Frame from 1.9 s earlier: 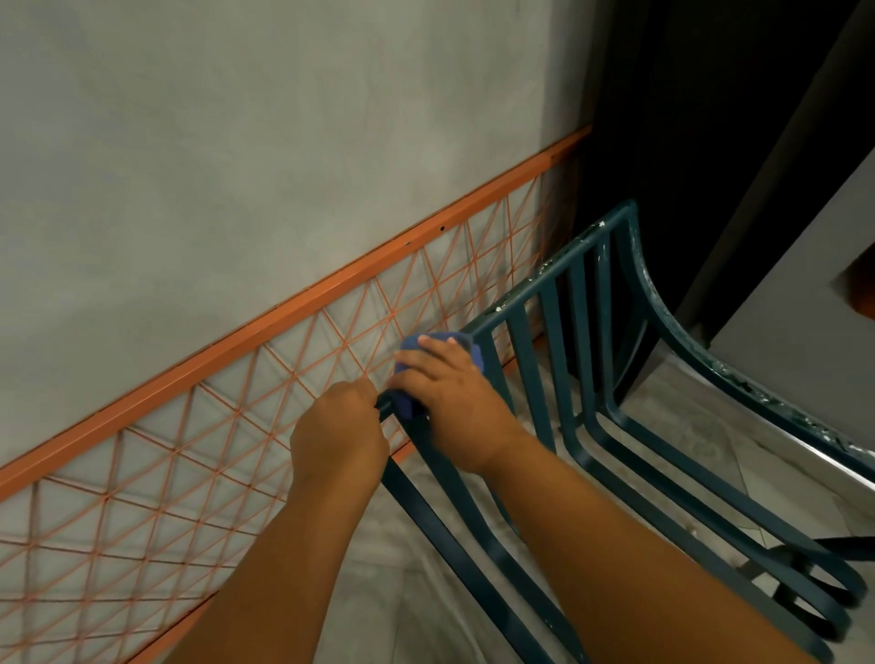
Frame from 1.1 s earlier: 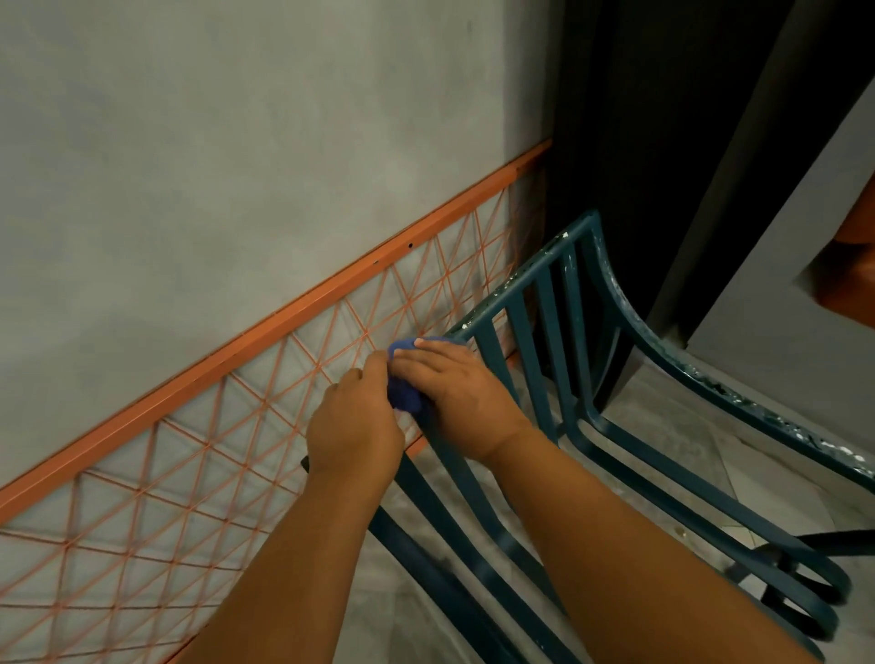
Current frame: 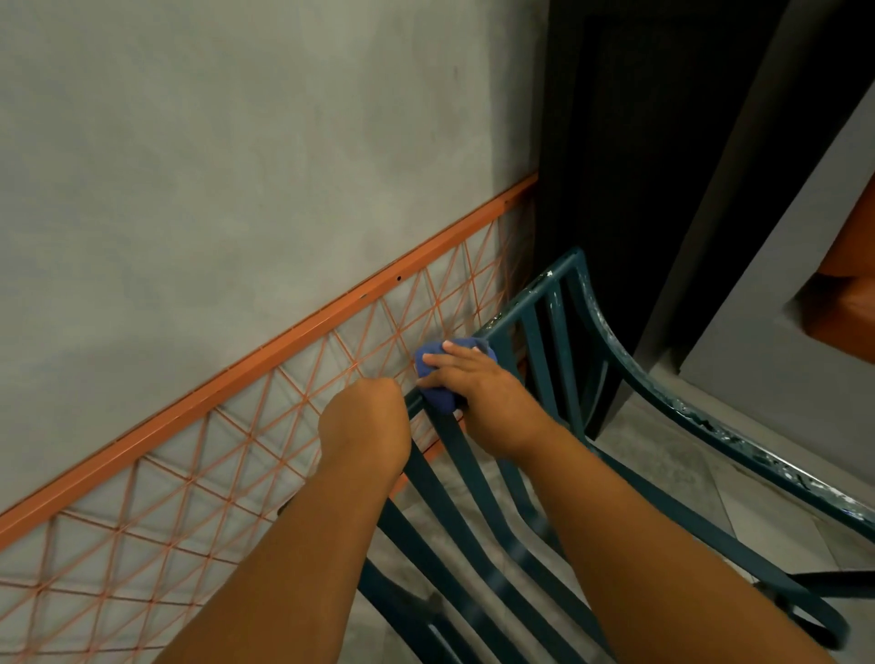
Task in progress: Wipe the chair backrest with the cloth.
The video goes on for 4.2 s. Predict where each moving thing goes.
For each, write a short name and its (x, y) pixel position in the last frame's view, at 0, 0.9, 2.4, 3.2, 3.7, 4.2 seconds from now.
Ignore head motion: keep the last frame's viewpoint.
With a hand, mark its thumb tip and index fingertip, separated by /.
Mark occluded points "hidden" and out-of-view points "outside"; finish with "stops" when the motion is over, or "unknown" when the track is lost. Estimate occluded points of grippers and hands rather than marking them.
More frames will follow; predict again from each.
blue cloth: (448, 367) (443, 369) (496, 321) (517, 304) (530, 282) (553, 278)
left hand: (379, 417)/(380, 413) (383, 415)/(380, 411) (466, 359)/(448, 371) (468, 356)/(458, 360) (466, 362)/(484, 321) (467, 362)/(484, 322)
right hand: (465, 406)/(425, 380) (440, 404)/(414, 379) (504, 342)/(479, 317) (526, 319)/(501, 298) (546, 294)/(526, 272) (538, 298)/(520, 281)

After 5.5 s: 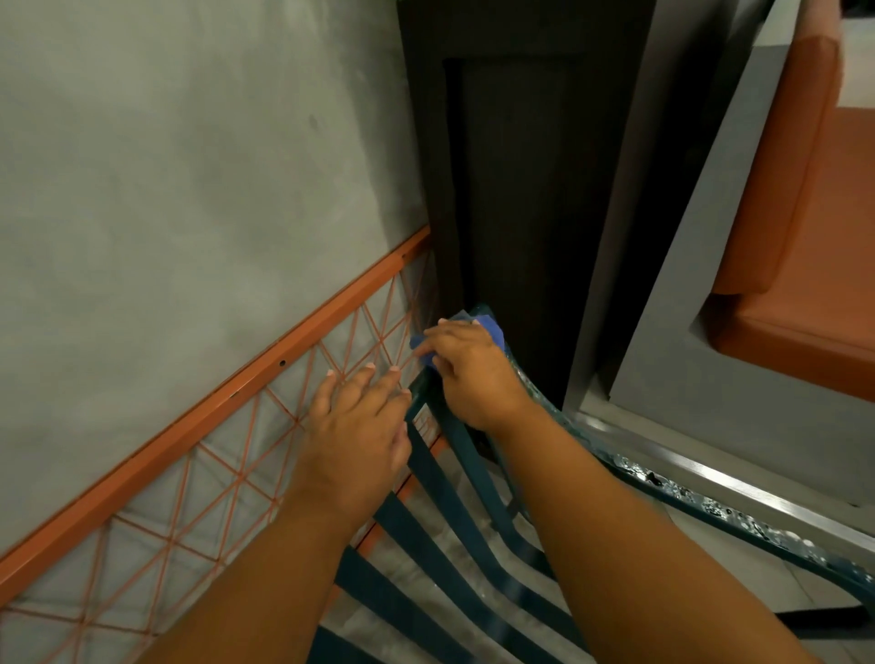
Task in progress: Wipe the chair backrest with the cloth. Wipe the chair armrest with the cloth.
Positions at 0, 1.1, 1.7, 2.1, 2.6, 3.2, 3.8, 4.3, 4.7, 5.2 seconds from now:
blue cloth: (465, 334) (475, 317) (457, 314) (478, 328) (467, 328) (551, 360) (507, 309) (498, 343) stops
left hand: (397, 425)/(398, 407) (397, 424)/(398, 400) (398, 423)/(397, 401) (398, 423)/(397, 401) (400, 420)/(400, 398) (400, 420)/(401, 398) (445, 374)/(452, 353) (446, 363)/(455, 345) stops
right hand: (448, 361)/(427, 354) (469, 330)/(448, 327) (462, 313)/(444, 310) (436, 352)/(416, 350) (452, 347)/(436, 326) (580, 352)/(549, 349) (504, 307)/(529, 273) (491, 367)/(502, 327) (495, 372)/(509, 332) (503, 366)/(519, 327)

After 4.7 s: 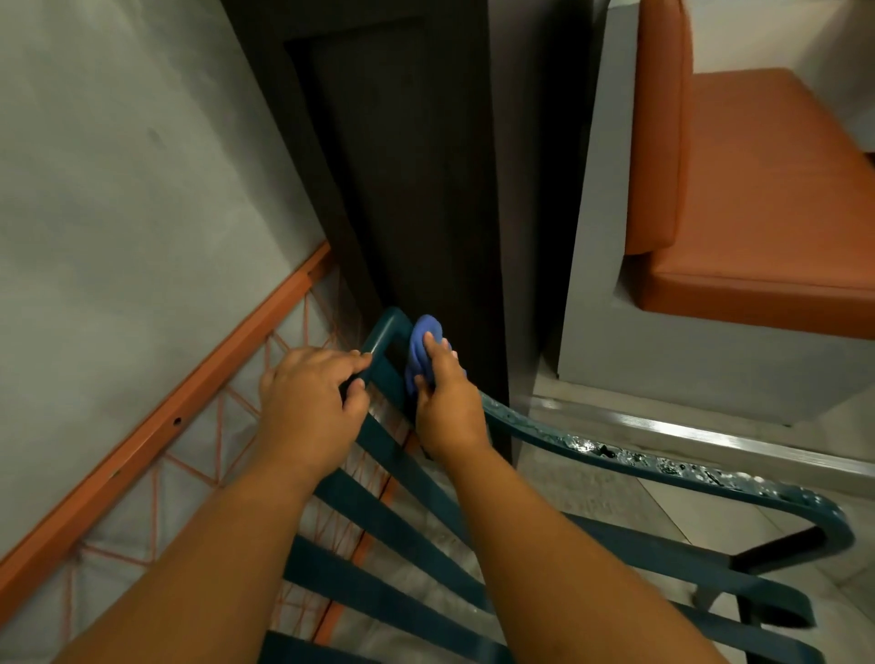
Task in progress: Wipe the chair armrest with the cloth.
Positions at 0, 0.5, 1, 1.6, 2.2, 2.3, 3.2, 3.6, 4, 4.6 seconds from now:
blue cloth: (424, 349) (427, 348) (470, 376) (434, 362) (413, 336) (421, 346) (525, 415) (500, 401) (520, 413) (586, 438)
left hand: (357, 381)/(368, 360) (357, 381)/(369, 360) (355, 381)/(367, 362) (356, 379)/(367, 360) (360, 384)/(369, 363) (359, 382)/(371, 362) (361, 382)/(368, 364) (362, 380)/(369, 361) (476, 425)/(497, 365) (478, 455)/(506, 397)
right hand: (420, 378)/(427, 332) (430, 370)/(439, 325) (462, 409)/(469, 361) (440, 392)/(436, 344) (413, 310)/(396, 298) (421, 321)/(409, 307) (519, 423)/(511, 404) (497, 431)/(492, 388) (524, 445)/(517, 391) (577, 471)/(560, 412)

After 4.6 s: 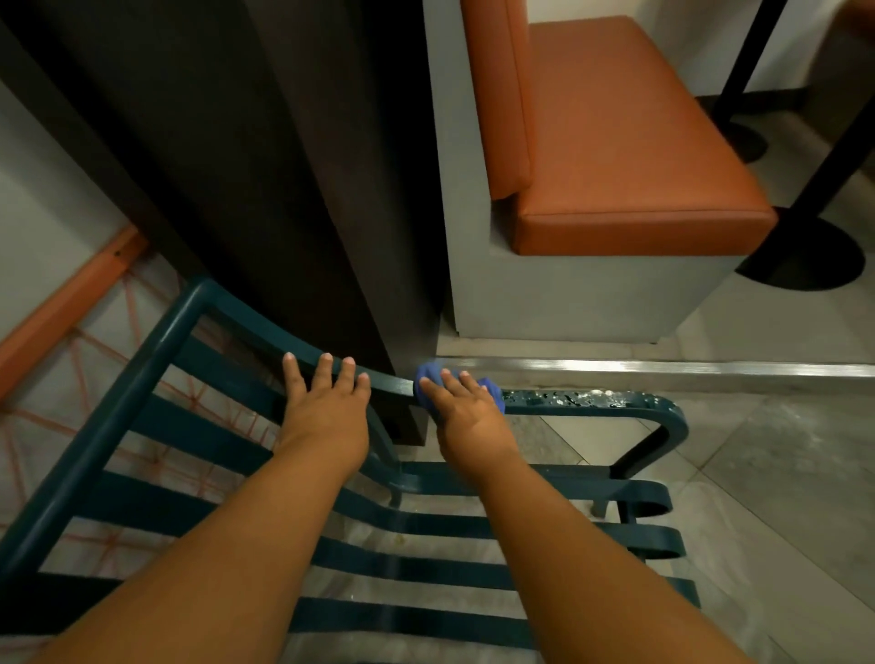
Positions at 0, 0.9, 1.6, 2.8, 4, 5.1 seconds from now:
blue cloth: (454, 386) (491, 391) (527, 396) (632, 453) (608, 403) (641, 403)
left hand: (340, 426)/(364, 359) (335, 435)/(370, 362) (349, 434)/(378, 362) (470, 444)/(489, 371) (491, 444)/(516, 379) (538, 449)/(570, 375)
right hand: (449, 421)/(426, 365) (493, 420)/(474, 367) (522, 429)/(492, 371) (633, 414)/(670, 391) (604, 428)/(588, 374) (635, 401)/(627, 370)

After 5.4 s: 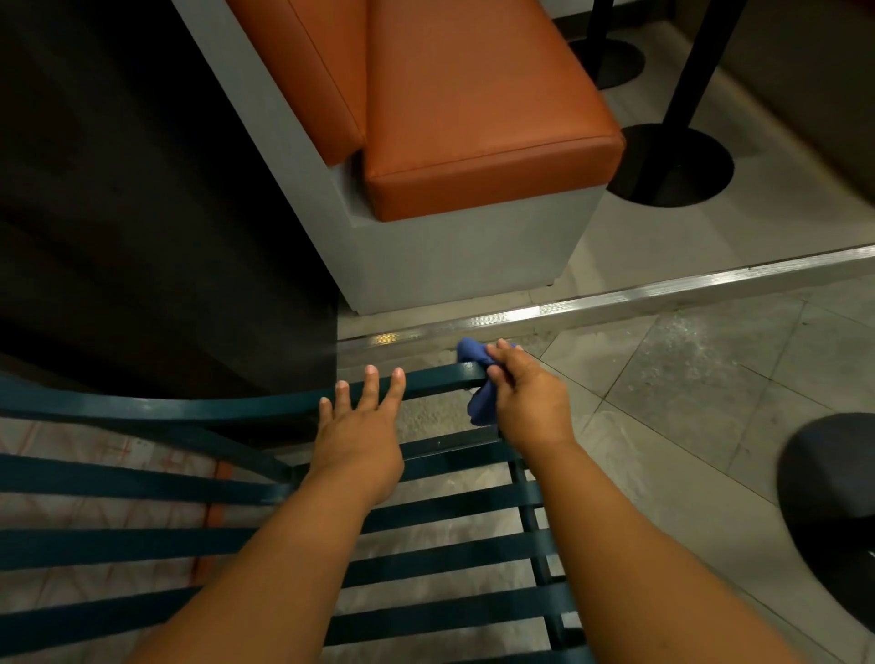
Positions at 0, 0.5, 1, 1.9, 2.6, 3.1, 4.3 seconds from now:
blue cloth: (480, 381) (470, 375) (472, 388) (475, 391) (509, 394) (486, 389) (472, 364)
right hand: (493, 367)/(489, 343) (487, 371)/(481, 345) (487, 351)/(477, 342) (483, 352)/(488, 354) (532, 347)/(511, 371) (497, 348)/(495, 354) (446, 353)/(458, 358)

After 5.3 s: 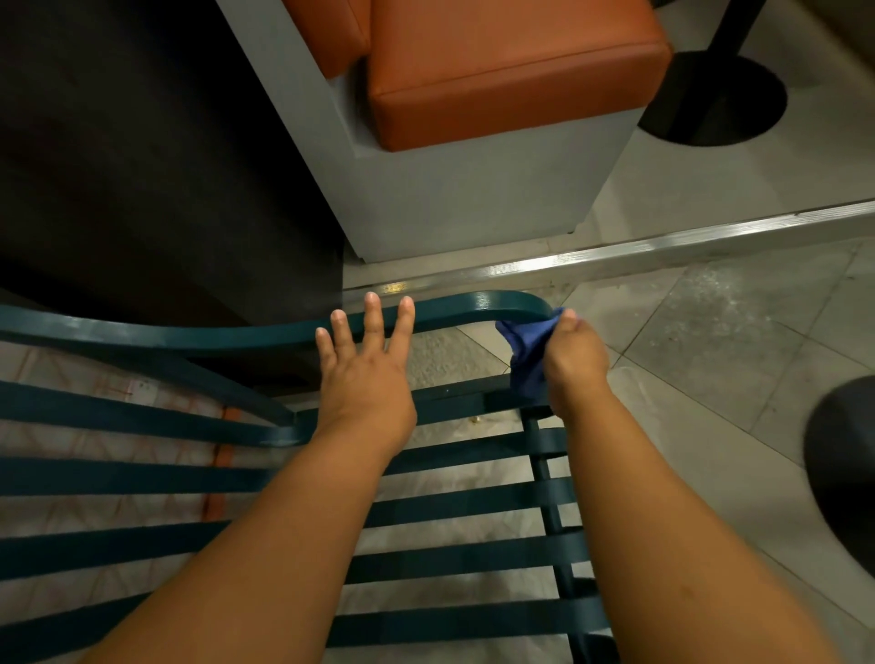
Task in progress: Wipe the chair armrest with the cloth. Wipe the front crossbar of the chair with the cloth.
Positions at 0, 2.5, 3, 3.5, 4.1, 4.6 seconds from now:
blue cloth: (532, 352) outside outside outside outside outside
left hand: (386, 388)/(403, 287) outside outside outside outside outside
right hand: (574, 312)/(551, 322) outside outside outside outside outside

